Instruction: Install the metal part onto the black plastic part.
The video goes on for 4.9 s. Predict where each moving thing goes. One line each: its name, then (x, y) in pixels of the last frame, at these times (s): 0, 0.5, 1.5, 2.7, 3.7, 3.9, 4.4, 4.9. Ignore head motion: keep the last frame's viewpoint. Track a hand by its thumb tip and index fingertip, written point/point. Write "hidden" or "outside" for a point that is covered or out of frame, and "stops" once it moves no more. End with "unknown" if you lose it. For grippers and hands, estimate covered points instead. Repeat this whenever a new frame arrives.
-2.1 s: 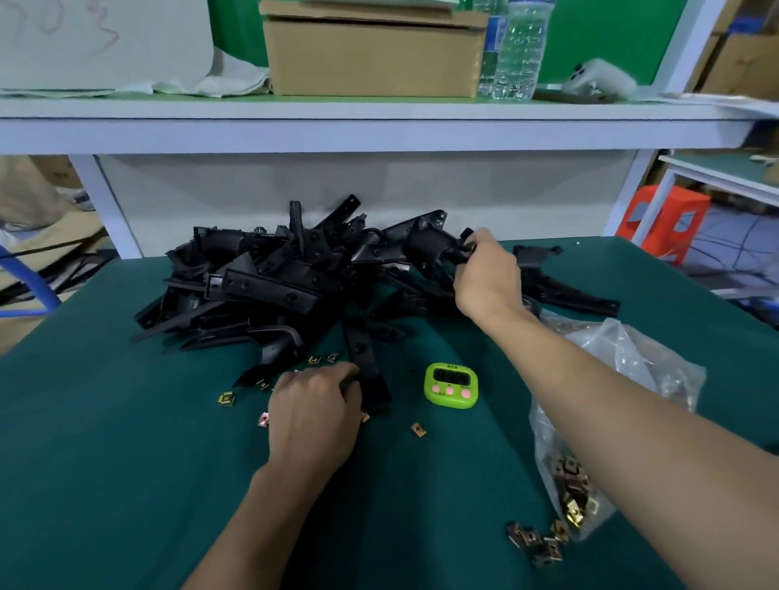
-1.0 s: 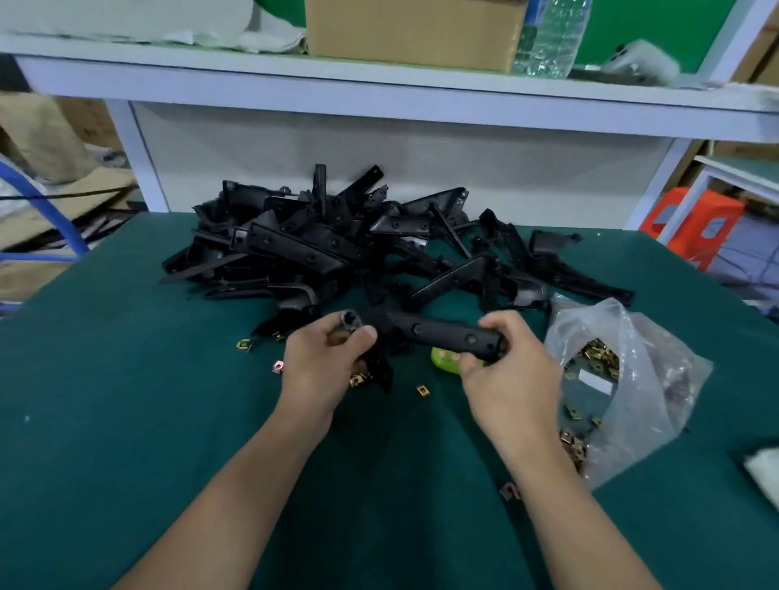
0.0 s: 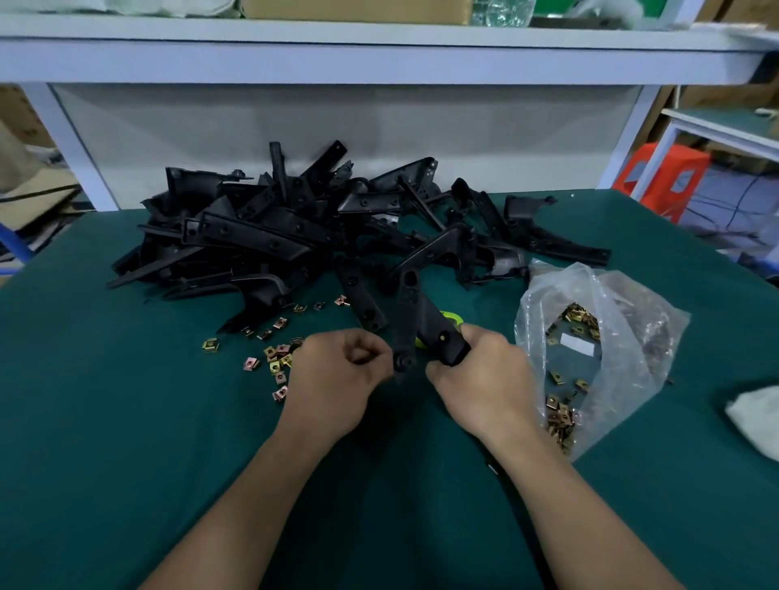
black plastic bracket: (428, 326) (424, 333) (423, 338) (418, 342) (417, 339) (414, 339) (399, 333) (412, 326)
brass metal clip: hidden hidden hidden (376, 329) (377, 321) (370, 325) (364, 327) (390, 303)
left hand: (389, 357)/(391, 360) (357, 320)/(364, 331) (368, 322)/(380, 324) (367, 315)/(377, 340) (368, 324)/(394, 325) (398, 332)/(399, 331) (378, 333)/(379, 360) (307, 371)/(310, 363)
right hand: (433, 362)/(446, 359) (433, 370)/(454, 371) (437, 372)/(451, 369) (437, 375)/(443, 365) (433, 375)/(441, 364) (433, 371)/(439, 349) (429, 367)/(436, 344) (423, 370)/(438, 366)

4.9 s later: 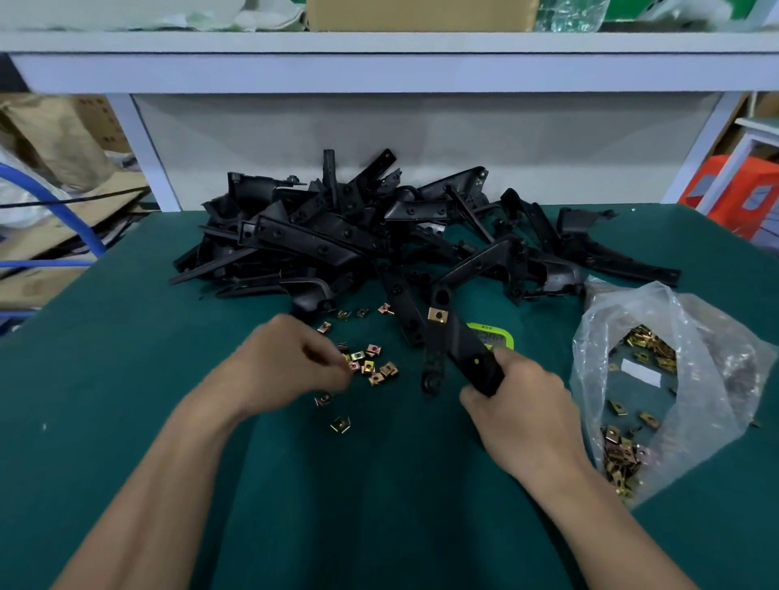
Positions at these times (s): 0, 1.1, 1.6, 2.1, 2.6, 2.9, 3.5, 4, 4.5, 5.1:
brass metal clip: (372, 350) (372, 350) (372, 350) (384, 348) hidden hidden hidden hidden (427, 365) (438, 362)
left hand: (351, 380)/(354, 371) (338, 356)/(350, 353) (361, 356)/(376, 349) (370, 335)/(382, 352) (393, 344)/(385, 349) (392, 356)/(402, 344) (408, 354)/(418, 343) (387, 330)/(408, 299) (416, 363)/(428, 360) (430, 362)/(431, 360)
right hand: (468, 388)/(486, 385) (462, 397)/(476, 393) (459, 396)/(470, 390) (463, 396)/(480, 397) (464, 396)/(483, 398) (471, 391)/(479, 385) (471, 393)/(486, 393) (471, 393)/(485, 392) (471, 385)/(477, 365) (474, 384)/(481, 366)

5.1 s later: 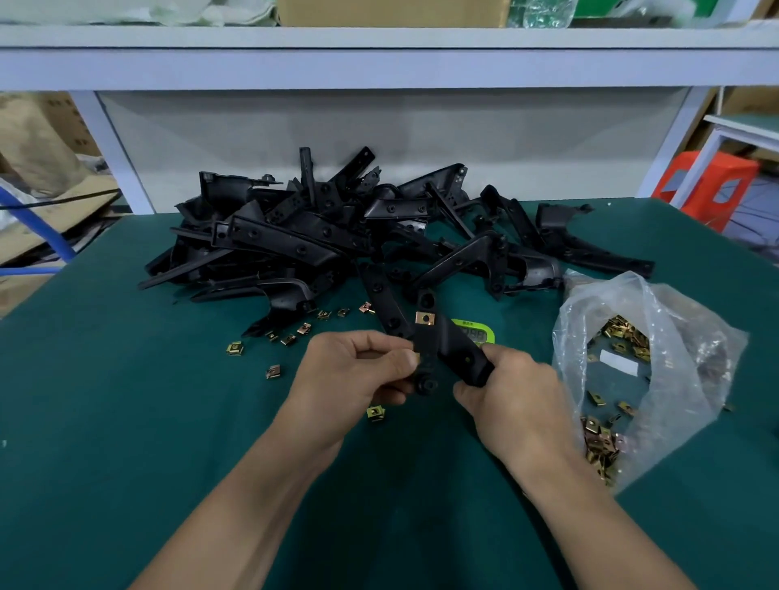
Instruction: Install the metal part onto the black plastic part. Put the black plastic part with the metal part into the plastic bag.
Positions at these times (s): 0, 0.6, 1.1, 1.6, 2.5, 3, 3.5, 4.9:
black plastic bracket: (447, 344) (430, 344) (423, 338) (750, 326) hidden hidden hidden hidden
black plastic bracket: (383, 298) (383, 298) (383, 298) (383, 298) (383, 298) (383, 298) (391, 298) (431, 348)
brass metal clip: (425, 319) (397, 327) (388, 311) (703, 236) hidden hidden hidden hidden
brass metal clip: (416, 359) (393, 365) (381, 349) (656, 274) hidden hidden hidden hidden
left hand: (411, 360)/(411, 357) (421, 354)/(392, 299) (403, 340)/(383, 385) (694, 267)/(693, 297) outside outside (370, 357)/(373, 349) (369, 351)/(376, 333)
right hand: (457, 380)/(463, 362) (447, 381)/(462, 355) (427, 390)/(435, 337) (766, 393)/(731, 331) outside (743, 273)/(729, 223) (389, 290)/(400, 281) (450, 384)/(440, 322)

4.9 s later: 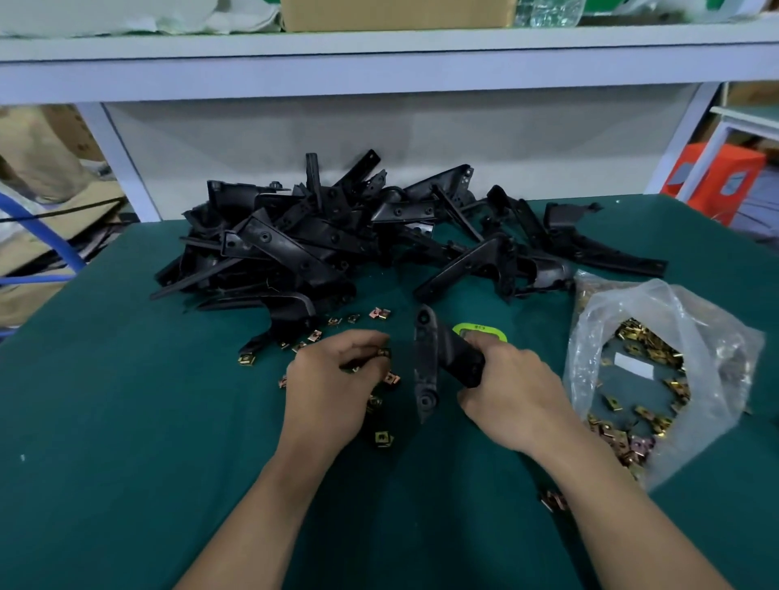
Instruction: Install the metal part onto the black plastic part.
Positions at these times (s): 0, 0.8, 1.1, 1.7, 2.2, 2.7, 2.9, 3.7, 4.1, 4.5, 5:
black plastic bracket: (443, 354) (443, 361) (438, 365) (437, 362) (434, 368) (428, 359) (424, 357) (424, 359) (511, 317) (523, 318) (483, 332)
brass metal clip: (383, 353) hidden hidden (400, 347) (402, 352) (398, 354) (393, 353) (393, 357) (510, 273) (518, 279) (469, 304)
small bunch of metal clips: (553, 500) (553, 500) (553, 500) (553, 500) (553, 500) (553, 500) (553, 500) (553, 500) (553, 500) (564, 485) (432, 407)
left hand: (382, 360)/(389, 342) (405, 367)/(404, 351) (388, 344)/(389, 366) (384, 352)/(412, 335) (393, 353)/(405, 365) (416, 355)/(408, 372) (417, 358)/(398, 406) (415, 356)/(396, 386) (453, 414)/(460, 414) (584, 496)/(587, 484) (452, 389)/(454, 387)
right hand: (464, 391)/(452, 328) (462, 398)/(446, 364) (456, 397)/(454, 385) (457, 397)/(454, 386) (455, 398)/(454, 388) (458, 394)/(447, 365) (456, 394)/(448, 367) (453, 394)/(451, 373) (502, 377)/(519, 371) (531, 378)/(541, 369) (503, 380)/(507, 374)

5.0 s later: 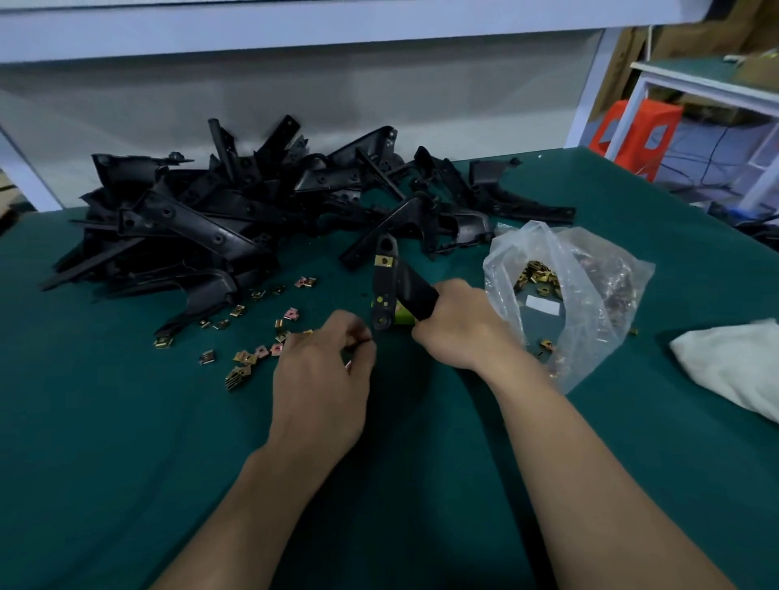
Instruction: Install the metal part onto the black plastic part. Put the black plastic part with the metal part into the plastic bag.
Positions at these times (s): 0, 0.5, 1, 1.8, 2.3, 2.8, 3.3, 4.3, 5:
black plastic bracket: (403, 287) (394, 282) (381, 297) (376, 306) (370, 305) (375, 294) (360, 306) (656, 249) outside
brass metal clip: (383, 260) (377, 263) (360, 282) (355, 293) (349, 293) (350, 286) (332, 299) (575, 188) hidden
brass metal clip: hidden (331, 312) (340, 322) (344, 336) (342, 335) (346, 322) hidden hidden hidden
left hand: (369, 343)/(368, 340) (324, 315)/(338, 299) (335, 328)/(341, 308) (340, 341)/(334, 324) (339, 339)/(331, 323) (359, 331)/(354, 320) (354, 335)/(339, 300) (587, 216)/(599, 238) outside
right hand: (422, 330)/(424, 323) (420, 323)/(416, 318) (417, 331)/(413, 323) (407, 338)/(410, 329) (398, 340)/(406, 326) (407, 331)/(397, 310) (396, 338)/(383, 307) (711, 328)/(689, 324) outside

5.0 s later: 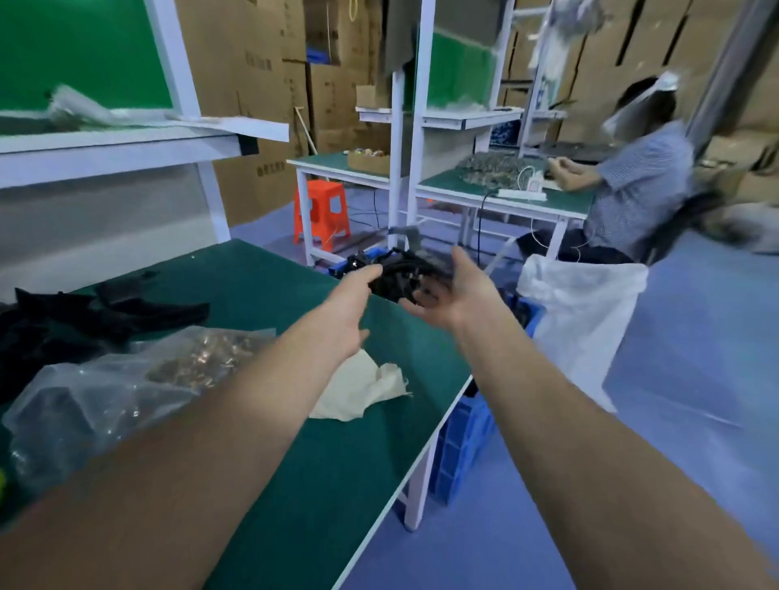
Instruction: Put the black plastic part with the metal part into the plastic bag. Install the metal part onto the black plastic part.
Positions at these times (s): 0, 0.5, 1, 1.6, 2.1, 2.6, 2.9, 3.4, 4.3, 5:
left hand: (383, 268)/(379, 290) (252, 308)/(268, 285) outside outside outside outside outside outside outside outside
right hand: (433, 256)/(412, 276) (243, 307)/(237, 324) outside outside outside outside outside outside outside outside

